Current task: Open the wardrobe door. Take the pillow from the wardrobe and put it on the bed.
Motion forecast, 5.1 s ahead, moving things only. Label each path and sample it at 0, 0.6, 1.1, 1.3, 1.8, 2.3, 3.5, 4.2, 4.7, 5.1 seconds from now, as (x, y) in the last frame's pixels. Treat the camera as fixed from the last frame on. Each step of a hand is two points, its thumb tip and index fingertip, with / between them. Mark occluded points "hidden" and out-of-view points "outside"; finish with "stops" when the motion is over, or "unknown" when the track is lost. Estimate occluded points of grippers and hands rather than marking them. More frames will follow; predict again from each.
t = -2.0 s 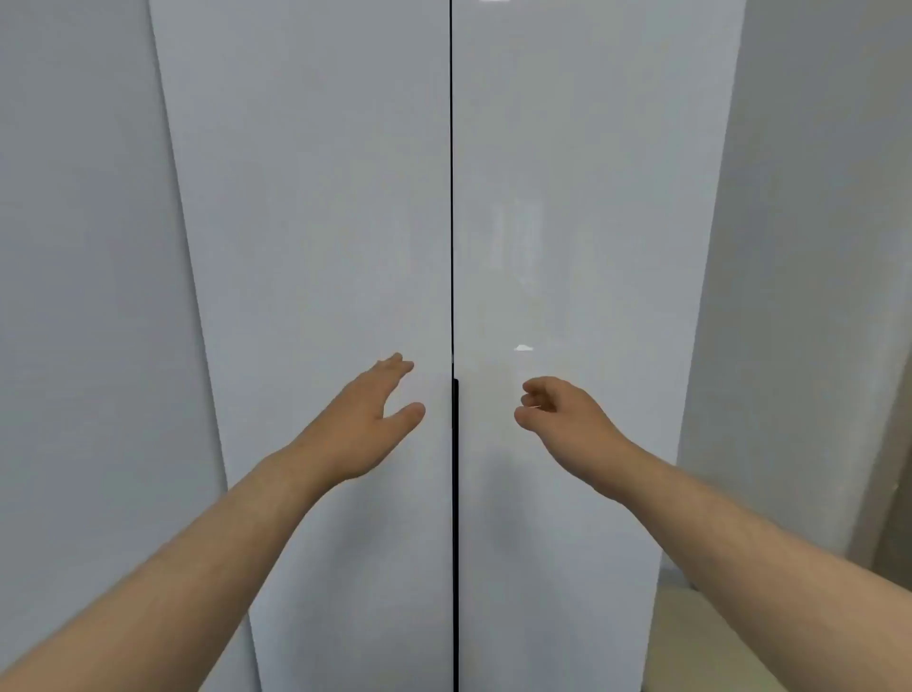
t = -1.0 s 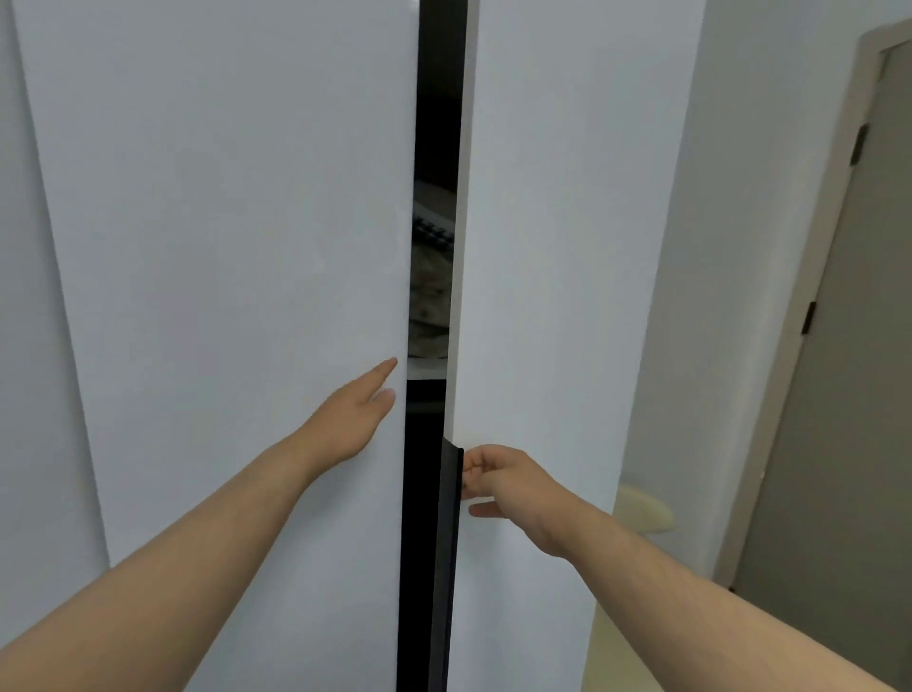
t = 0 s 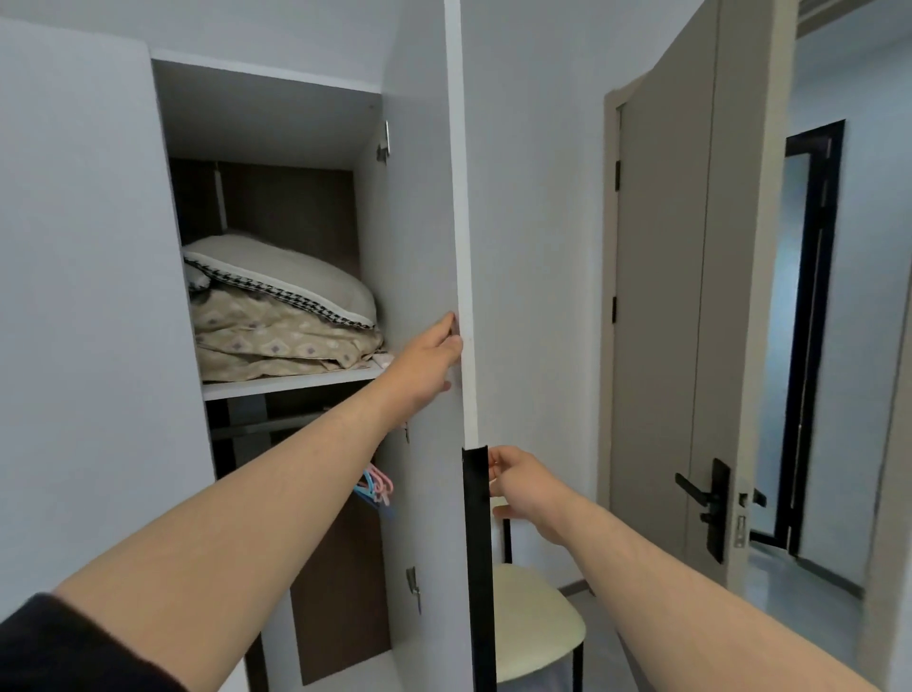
white wardrobe door with black handle: (430, 357) (465, 239) stops
plain white wardrobe door: (93, 357) (93, 357) (93, 357) (93, 357) (93, 357) (41, 307) outside outside outside outside
left hand: (462, 335)/(485, 320) (366, 336)/(355, 305) (132, 397)/(92, 350) (139, 383)/(94, 340) (189, 354)/(126, 323) (201, 359)/(126, 327) outside outside outside (36, 314)/(47, 285)
right hand: (498, 484)/(472, 471) (483, 405)/(483, 375) (264, 421)/(260, 385) (221, 416)/(220, 384) (236, 396)/(236, 386) (262, 400)/(243, 389) outside outside outside (202, 309)/(208, 290)

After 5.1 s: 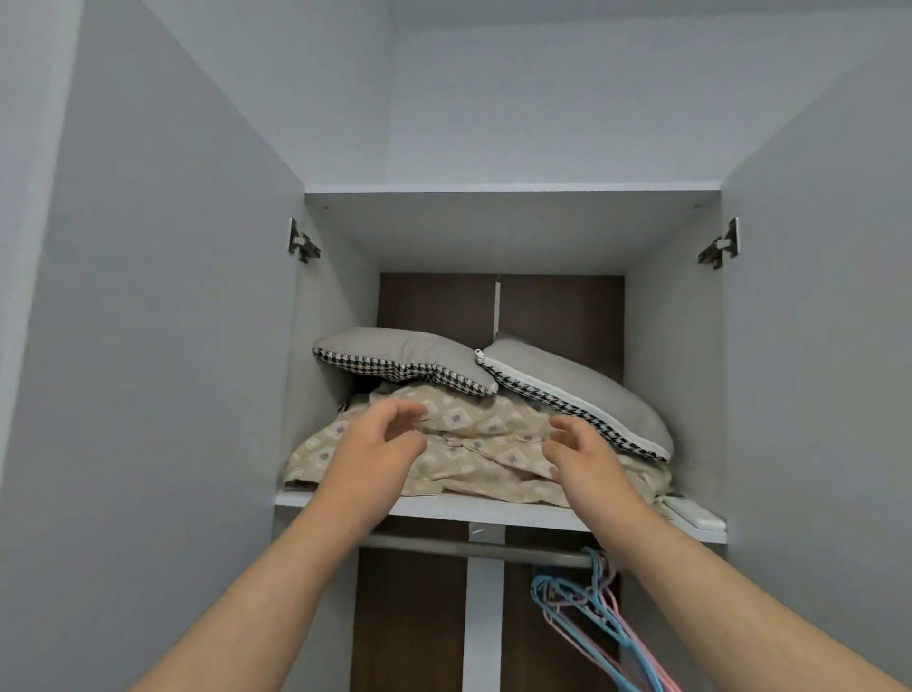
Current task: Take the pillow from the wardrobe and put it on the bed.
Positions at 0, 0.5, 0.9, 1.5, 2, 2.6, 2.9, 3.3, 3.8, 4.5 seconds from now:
grey pillow with houndstooth trim: (574, 395) (574, 395) (574, 395) (566, 398) (565, 404) (551, 368) (547, 424) (544, 541) outside hidden
left hand: (419, 436)/(433, 406) (568, 424)/(558, 396) (540, 350)/(528, 335) (538, 373)/(505, 367) (521, 384)/(517, 384) (496, 340)/(483, 354) (467, 407)/(459, 416) (423, 493)/(415, 503) (402, 623)/(389, 641) unknown
right hand: (545, 439)/(544, 413) (646, 465)/(646, 452) (628, 401)/(653, 396) (615, 382)/(630, 410) (607, 412)/(626, 424) (611, 362)/(639, 370) (623, 412)/(651, 418) (663, 524)/(712, 537) outside unknown

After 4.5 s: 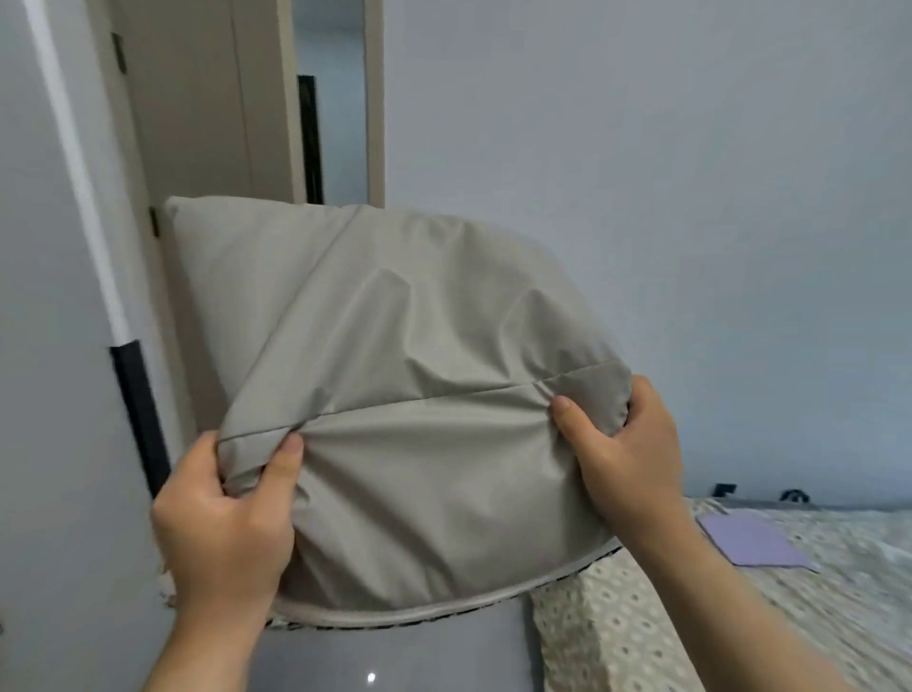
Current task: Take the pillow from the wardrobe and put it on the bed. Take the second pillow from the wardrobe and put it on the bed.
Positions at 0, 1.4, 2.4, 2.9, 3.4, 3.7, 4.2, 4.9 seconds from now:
grey pillow with houndstooth trim: (413, 414) outside outside outside hidden hidden hidden hidden
left hand: (289, 436)/(279, 451) outside/(841, 688) outside/(906, 584) (828, 430)/(817, 421) (629, 413)/(615, 394) (378, 438)/(366, 414) outside unknown
right hand: (551, 399)/(584, 403) outside outside outside (791, 439)/(783, 425) (551, 421)/(546, 403) outside outside

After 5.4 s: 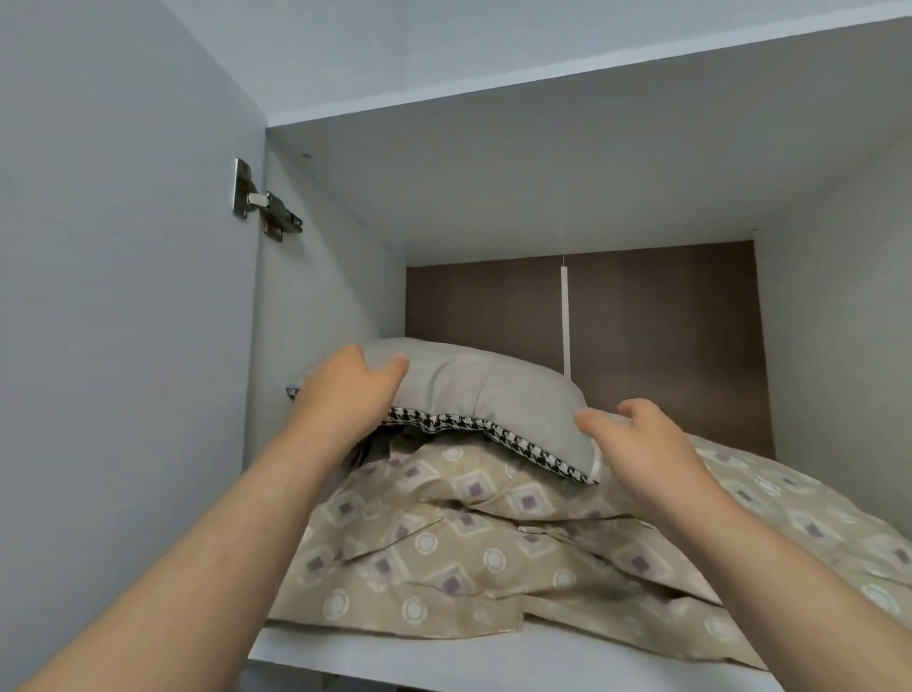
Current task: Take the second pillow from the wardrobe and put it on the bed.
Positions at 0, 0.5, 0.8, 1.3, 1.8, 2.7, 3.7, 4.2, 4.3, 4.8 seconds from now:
grey pillow with houndstooth trim: (456, 399) (465, 400) (467, 416) (530, 388) (644, 619) hidden hidden hidden hidden hidden
left hand: (401, 353)/(360, 354) (422, 347)/(381, 355) (413, 380)/(387, 380) (437, 354)/(407, 371) (492, 602)/(457, 614) unknown
right hand: (579, 411)/(609, 407) (509, 355)/(532, 384) (510, 391)/(553, 401) (612, 390)/(671, 388) outside unknown

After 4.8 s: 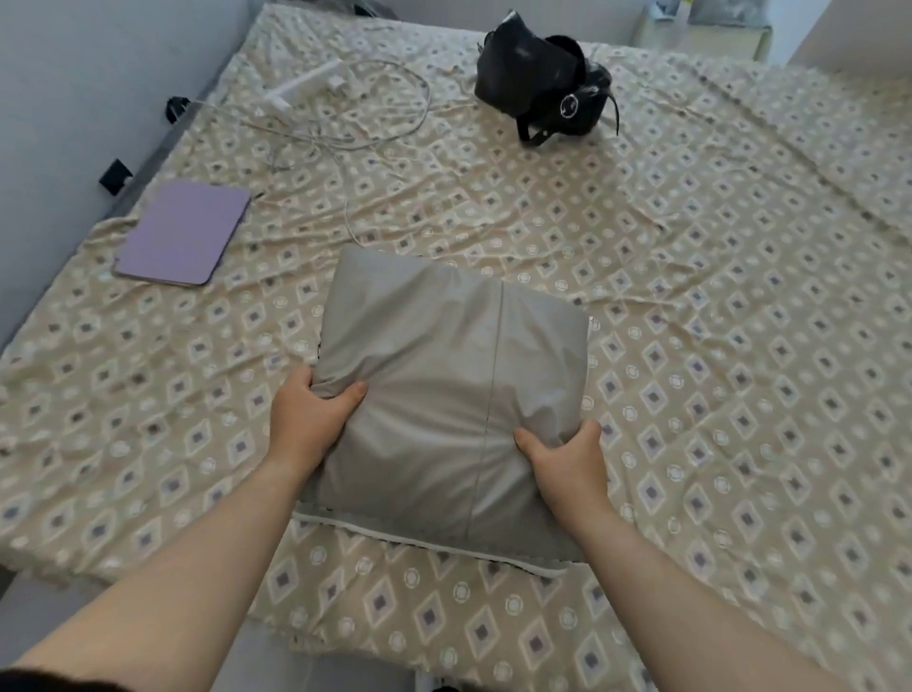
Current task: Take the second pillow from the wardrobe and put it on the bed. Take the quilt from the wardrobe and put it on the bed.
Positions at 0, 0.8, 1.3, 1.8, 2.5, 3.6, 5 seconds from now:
grey pillow with houndstooth trim: (449, 402) (537, 393) (537, 393) hidden hidden hidden hidden
left hand: (365, 383)/(340, 378) (435, 216)/(418, 198) unknown
right hand: (515, 428)/(560, 425) (606, 210)/(624, 194) unknown

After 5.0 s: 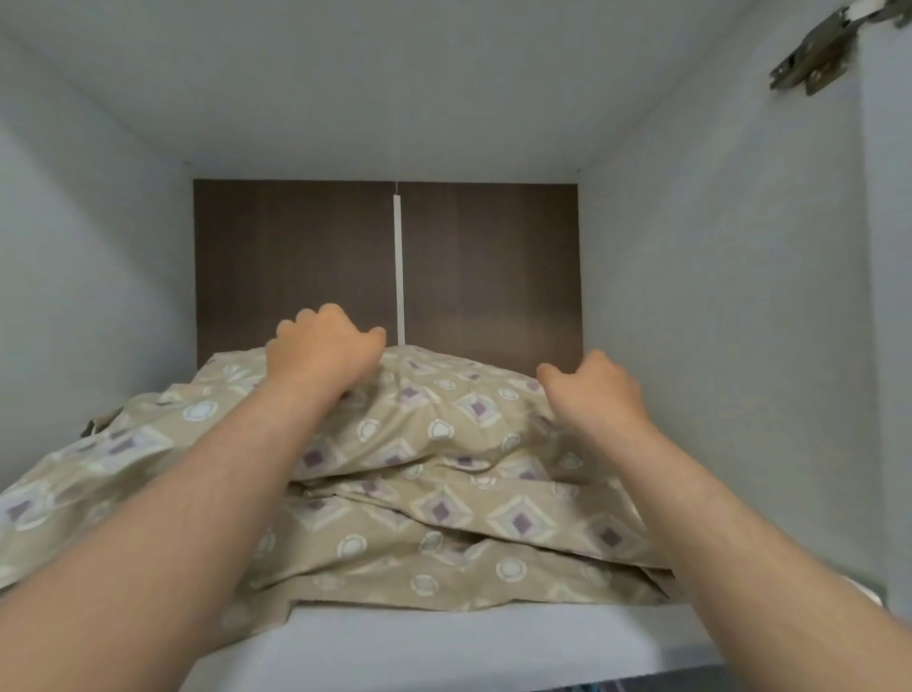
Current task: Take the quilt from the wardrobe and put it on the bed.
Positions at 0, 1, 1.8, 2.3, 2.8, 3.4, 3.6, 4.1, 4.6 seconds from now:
beige diamond-patterned quilt: (399, 471) (433, 450) (281, 517) hidden hidden hidden hidden hidden hidden
left hand: (378, 326)/(332, 327) (326, 361)/(283, 375) (53, 396)/(17, 419) unknown
right hand: (547, 364)/(579, 370) (570, 403)/(589, 421) (639, 389)/(688, 413) unknown

